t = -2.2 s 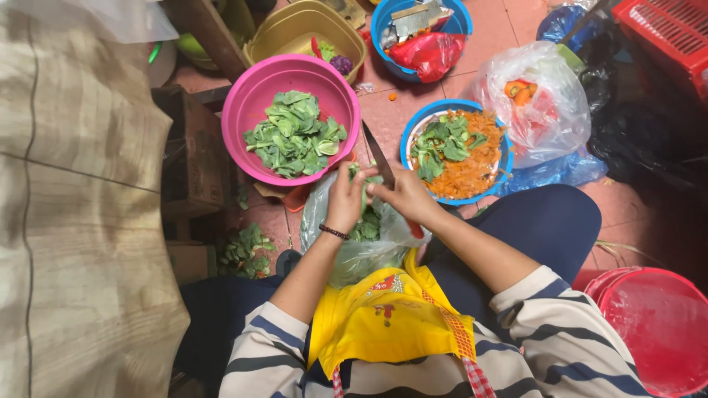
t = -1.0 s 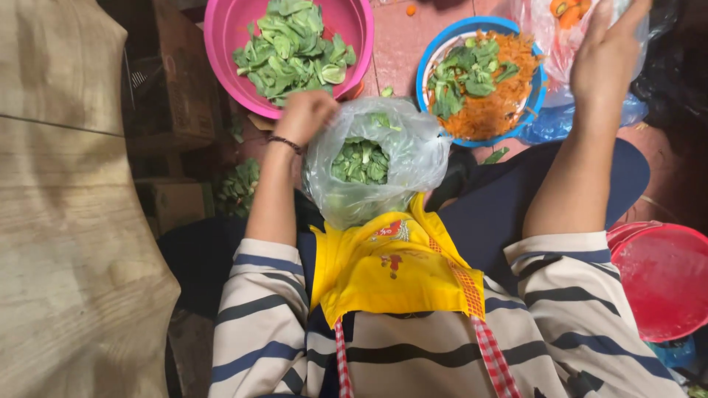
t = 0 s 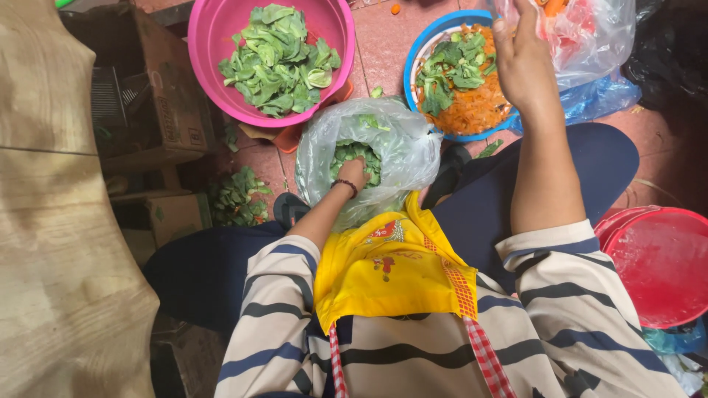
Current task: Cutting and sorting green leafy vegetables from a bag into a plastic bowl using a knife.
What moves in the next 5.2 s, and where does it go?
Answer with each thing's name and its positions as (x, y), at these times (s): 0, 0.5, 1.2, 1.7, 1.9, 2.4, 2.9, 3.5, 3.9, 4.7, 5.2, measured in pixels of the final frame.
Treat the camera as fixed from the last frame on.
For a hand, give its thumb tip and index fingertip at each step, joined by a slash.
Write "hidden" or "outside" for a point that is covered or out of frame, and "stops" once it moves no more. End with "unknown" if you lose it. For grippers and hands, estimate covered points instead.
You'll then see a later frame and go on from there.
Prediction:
knife with red handle: hidden (403, 97) (385, 91) (398, 81) (395, 85) (387, 104) (354, 97) (428, 60) (473, 38) (438, 64) (404, 103)
small green leafy vegetable: hidden (349, 144) (357, 111) (357, 95) (358, 104) (359, 115) (341, 98) (346, 114) (305, 85) hidden hidden
small green leafy vegetable: hidden hidden hidden hidden hidden hidden hidden hidden hidden (365, 166) (372, 135)
dark green leaf with stem: hidden hidden hidden hidden hidden hidden hidden (408, 39) (451, 46) (537, 60) (537, 60)
left hand: (367, 176)/(363, 169) (336, 139)/(347, 131) (340, 102)/(347, 70) (350, 105)/(329, 93) (365, 114)/(359, 96) (368, 121)/(367, 132) (356, 107)/(355, 116) (342, 102)/(357, 110) (284, 82)/(307, 72) (351, 178)/(355, 164) (366, 152)/(374, 134)
right hand: (501, 23)/outside (390, 107)/(394, 119) (368, 124)/(378, 107) (370, 94)/(375, 100) (370, 92)/(377, 107) (370, 127)/(374, 117) (362, 99)/(346, 90) (419, 56)/(418, 68) (460, 39)/(492, 7) (434, 82)/(446, 59) (391, 128)/(399, 132)

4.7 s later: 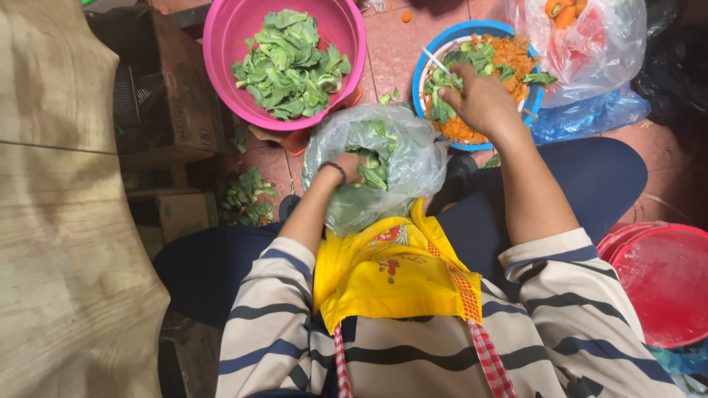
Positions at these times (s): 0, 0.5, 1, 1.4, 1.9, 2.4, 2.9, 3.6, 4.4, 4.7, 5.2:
knife with red handle: (450, 75) (416, 111) (392, 96) (375, 118) (447, 67) (535, 5) (492, 28) (388, 99) (377, 105) (387, 94) (469, 39)
small green leafy vegetable: (373, 171) (382, 140) (380, 133) (379, 125) (303, 123) hidden hidden hidden hidden hidden hidden
small green leafy vegetable: hidden hidden hidden hidden hidden hidden (362, 177) (378, 130) (386, 114) (390, 116) (336, 80)
left hand: (359, 183)/(363, 169) (376, 157)/(384, 140) (386, 133)/(387, 114) (381, 130)/(377, 126) (275, 78)/(321, 85) (254, 83)/(258, 75) (361, 175)/(358, 168) (370, 130)/(377, 113) (382, 119)/(387, 115) (396, 124)/(392, 113) (360, 95)/(324, 53)
right hand: (446, 92)/(458, 70) (401, 134)/(409, 138) (395, 105)/(396, 115) (377, 118)/(378, 108) (536, 20)/outside (546, 15)/outside (501, 35)/(520, 10) (406, 101)/(381, 84) (382, 108)/(381, 99) (394, 94)/(401, 98) (477, 49)/(490, 56)

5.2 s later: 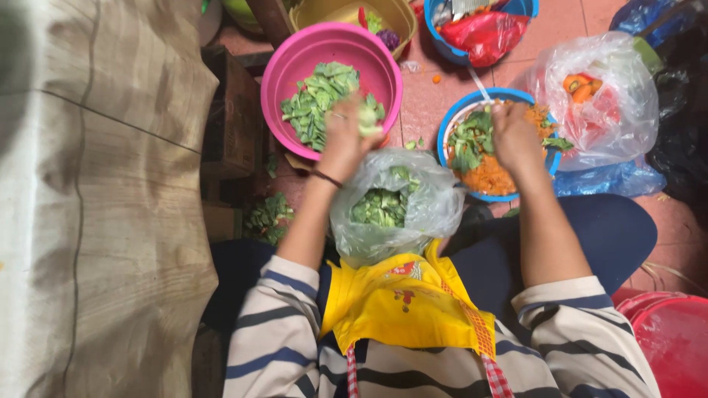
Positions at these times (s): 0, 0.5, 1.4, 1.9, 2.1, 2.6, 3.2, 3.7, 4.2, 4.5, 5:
knife with red handle: (488, 99) (546, 151) (432, 154) (415, 148) (414, 150) (413, 154) (418, 147) (423, 141) (445, 131) stops
small green leafy vegetable: hidden hidden (399, 187) (396, 154) (391, 147) (408, 158) (435, 178) (409, 143) (410, 151) (413, 151) (410, 159)
left hand: (387, 134)/(361, 95) (377, 201)/(375, 204) (393, 170)/(403, 147) (407, 150)/(402, 135) (396, 148)/(393, 142) (413, 167)/(407, 154) (444, 188)/(447, 171) (420, 169)/(403, 120) (402, 146)/(399, 116) (405, 149)/(404, 121) (396, 145)/(402, 128)
right hand: (495, 108)/(505, 116) (506, 112)/(527, 104) (416, 175)/(422, 157) (400, 155)/(402, 127) (425, 142)/(410, 118) (417, 147)/(415, 148) (475, 99)/(489, 109) (397, 159)/(421, 143) (427, 134)/(431, 141) (417, 144)/(424, 141) (421, 142)/(421, 141)

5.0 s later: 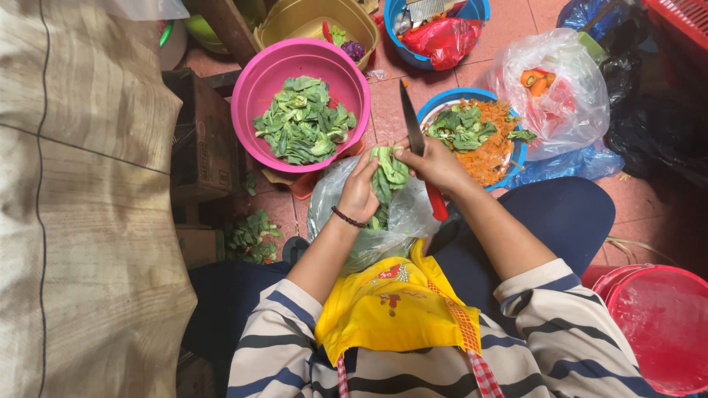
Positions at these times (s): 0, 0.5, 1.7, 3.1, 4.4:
knife with red handle: (418, 146) (409, 152) (429, 148) (418, 159) (491, 109)
left hand: (374, 159)/(378, 143) (364, 151)/(373, 144) (366, 155)/(383, 142) (376, 164)/(388, 146) (372, 237)/(369, 222)
right hand: (396, 154)/(397, 153) (389, 171)/(400, 165) (402, 165)/(409, 162) (396, 177)/(406, 177) (472, 129)/(479, 116)

